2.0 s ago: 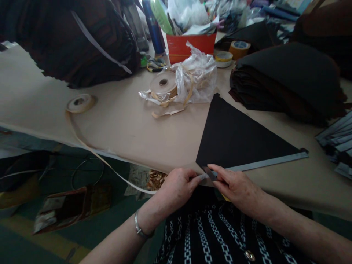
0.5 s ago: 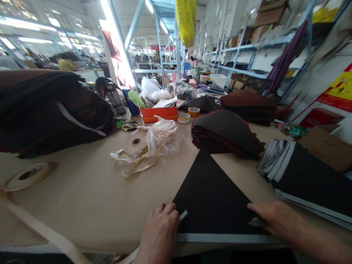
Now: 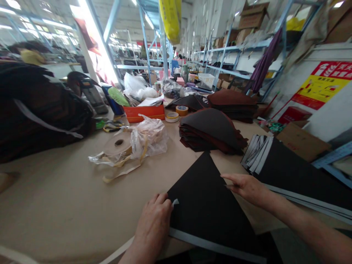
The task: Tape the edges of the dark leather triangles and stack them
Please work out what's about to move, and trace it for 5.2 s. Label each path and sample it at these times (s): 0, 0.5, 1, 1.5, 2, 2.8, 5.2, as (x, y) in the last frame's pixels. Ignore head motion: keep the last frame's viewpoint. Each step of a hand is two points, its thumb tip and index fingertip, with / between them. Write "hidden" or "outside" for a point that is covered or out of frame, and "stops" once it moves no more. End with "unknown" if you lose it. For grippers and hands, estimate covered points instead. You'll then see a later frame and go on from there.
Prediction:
dark leather triangle: (212, 209) (211, 224) (206, 224) (206, 224) (206, 224) (206, 224) (209, 210)
yellow-handled knife: (231, 187) (235, 209) (209, 192) (227, 158) (223, 155) (221, 155) (172, 223)
roll of double-sided tape with loose strip: (4, 181) (31, 178) (49, 187) hidden hidden hidden outside
left hand: (170, 205)/(172, 213) (183, 212)/(179, 227) (196, 211)/(191, 223) (170, 206)/(163, 219) (165, 206)/(157, 219) (165, 203)/(159, 216) unknown
right hand: (230, 185)/(220, 176) (232, 206)/(225, 194) (202, 205)/(203, 206) (222, 163)/(222, 165) (221, 162)/(220, 162) (220, 160)/(219, 162) (171, 220)/(158, 216)

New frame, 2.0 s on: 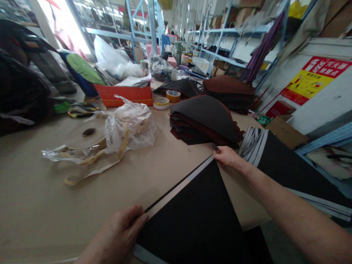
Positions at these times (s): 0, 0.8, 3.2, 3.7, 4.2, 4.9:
dark leather triangle: (195, 220) (195, 220) (203, 214) (196, 229) (196, 229) (198, 224)
yellow-handled knife: (218, 150) (216, 150) (159, 234) (152, 208) (150, 242) (149, 251)
right hand: (215, 157)/(214, 157) (215, 155)/(213, 157) (157, 230)/(141, 226) (151, 213)/(157, 221) (143, 234)/(138, 215) (143, 236)/(132, 227)

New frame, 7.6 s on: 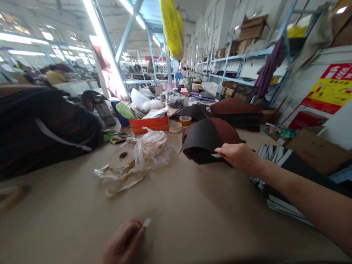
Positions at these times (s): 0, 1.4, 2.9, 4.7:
dark leather triangle: (202, 138) (197, 198) stops
yellow-handled knife: (219, 155) (240, 218) (253, 197) hidden
right hand: (222, 155)/(216, 153) (238, 234)/(240, 235) (248, 206)/(252, 209) unknown

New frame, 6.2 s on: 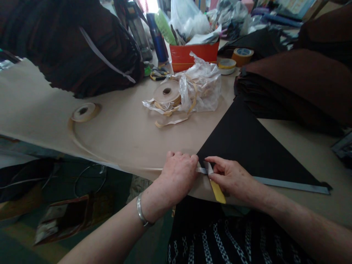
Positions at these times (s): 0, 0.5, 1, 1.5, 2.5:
dark leather triangle: (250, 150) (250, 150) (252, 151) (258, 147) (256, 181)
yellow-handled knife: (215, 183) (211, 187) (213, 189) (238, 181) (302, 216)
roll of double-sided tape with loose strip: (85, 111) (84, 111) (79, 112) (73, 94) (99, 83)
left hand: (194, 167)/(194, 167) (199, 172)/(193, 172) (200, 171)/(199, 174) (189, 172)/(184, 181) (211, 180)/(210, 186)
right hand: (212, 175)/(203, 165) (208, 177)/(200, 168) (209, 176)/(203, 171) (233, 175)/(224, 171) (297, 210)/(285, 202)

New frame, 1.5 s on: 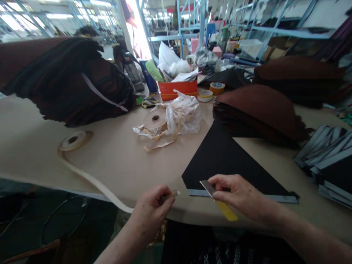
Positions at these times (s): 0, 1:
dark leather triangle: (231, 165) (235, 197)
yellow-handled knife: (218, 200) (282, 230)
roll of double-sided tape with loose strip: (74, 140) (96, 131)
left hand: (174, 196)/(170, 205) (195, 201)/(195, 208)
right hand: (213, 194)/(207, 191) (277, 224)/(267, 216)

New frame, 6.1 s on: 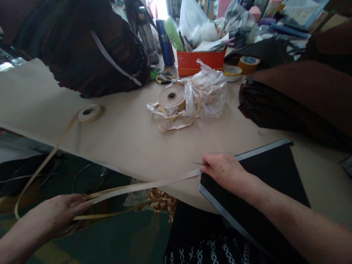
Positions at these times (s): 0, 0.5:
yellow-handled knife: (205, 164) (216, 165)
roll of double-sided tape with loose strip: (89, 112) (80, 114)
right hand: (201, 169)/(206, 169) (213, 168)/(216, 177)

